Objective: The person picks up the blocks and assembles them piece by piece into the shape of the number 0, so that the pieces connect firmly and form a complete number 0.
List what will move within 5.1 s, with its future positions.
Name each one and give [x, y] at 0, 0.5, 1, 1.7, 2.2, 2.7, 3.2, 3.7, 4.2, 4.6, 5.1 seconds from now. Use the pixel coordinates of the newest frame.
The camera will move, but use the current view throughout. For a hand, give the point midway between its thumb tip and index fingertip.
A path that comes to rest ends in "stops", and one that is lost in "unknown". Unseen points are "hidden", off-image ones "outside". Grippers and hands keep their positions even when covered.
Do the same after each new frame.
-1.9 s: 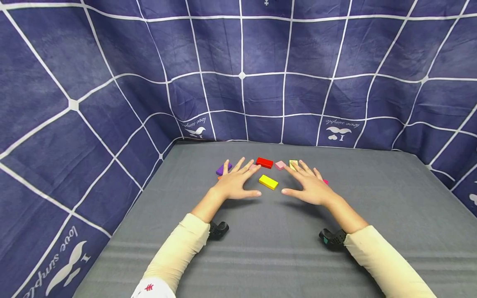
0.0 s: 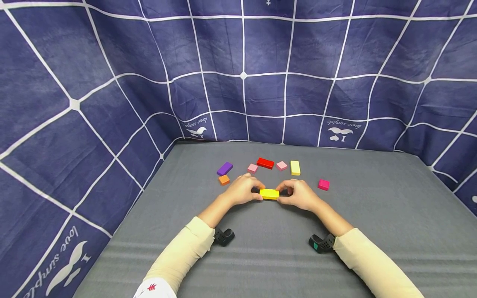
bright yellow rectangular block: [270, 195] [272, 206] [273, 210] stops
magenta square block: [323, 185] [323, 185] [323, 185] [323, 185] [323, 185] [324, 184] [324, 184] [316, 187] [303, 192] [294, 198] [289, 203]
left hand: [262, 196] [264, 210] [265, 213] stops
right hand: [276, 198] [279, 210] [280, 215] [292, 205] [322, 187] [325, 185] [325, 186] [316, 188] [303, 194] [293, 201] [287, 207]

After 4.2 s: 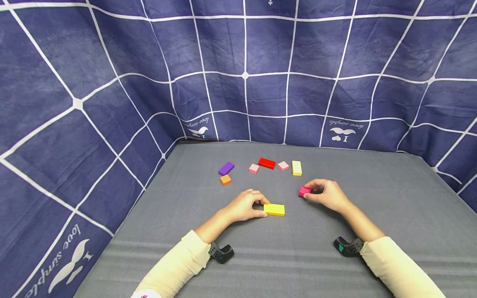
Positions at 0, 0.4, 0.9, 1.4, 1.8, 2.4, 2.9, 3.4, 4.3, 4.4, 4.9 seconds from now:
magenta square block: [305, 192] [295, 198] [290, 203] stops
orange square block: [226, 180] [226, 180] [226, 180] [226, 180] [226, 180] [226, 179] [226, 179] [227, 180] [252, 198] [254, 198] [258, 201]
right hand: [304, 195] [294, 201] [289, 207] [286, 206] [280, 210] stops

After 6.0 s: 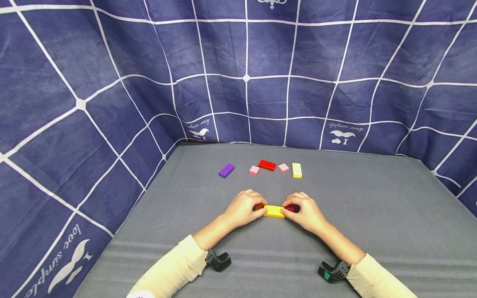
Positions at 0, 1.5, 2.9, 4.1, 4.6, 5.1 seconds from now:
pale yellow rectangular block: [297, 171] [297, 170] [294, 172] [290, 191] stops
right hand: [281, 212] [299, 171] [296, 176] [291, 194] stops

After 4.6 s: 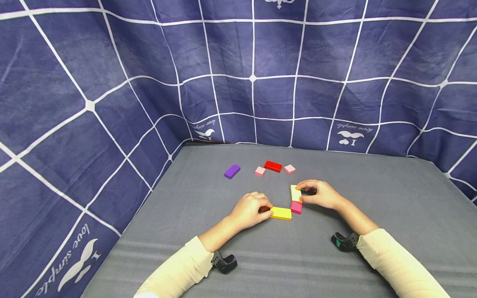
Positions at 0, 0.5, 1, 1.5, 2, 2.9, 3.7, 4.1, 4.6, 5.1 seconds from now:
purple rectangular block: [232, 171] [232, 171] [232, 171] [232, 171] [232, 171] [232, 171] [231, 172] [235, 175] [248, 183] [258, 188]
left hand: [271, 214] [271, 213] [271, 213] [271, 213] [270, 212] [227, 169] [228, 173] [231, 177] [245, 185] [256, 189]
right hand: [298, 196] [297, 195] [295, 204] stops

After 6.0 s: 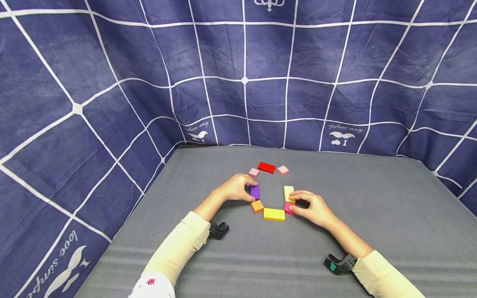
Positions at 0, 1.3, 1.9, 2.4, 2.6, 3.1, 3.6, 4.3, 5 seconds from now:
right hand: [289, 207] [289, 206] [289, 206] [289, 206] [288, 205] [289, 184] [282, 167] [280, 170] [283, 174]

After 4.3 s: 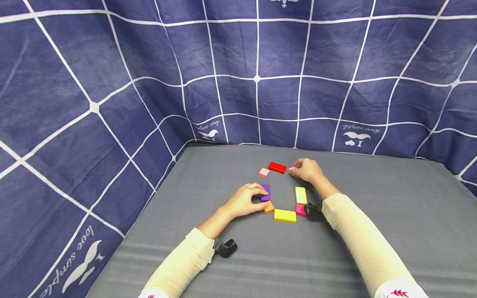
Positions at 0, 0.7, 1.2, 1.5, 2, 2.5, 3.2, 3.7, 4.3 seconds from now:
light pink square block: [292, 171] [295, 175] [295, 181] stops
right hand: [292, 170] [295, 175] [295, 181] [294, 182] [294, 183] [302, 187] [301, 191] stops

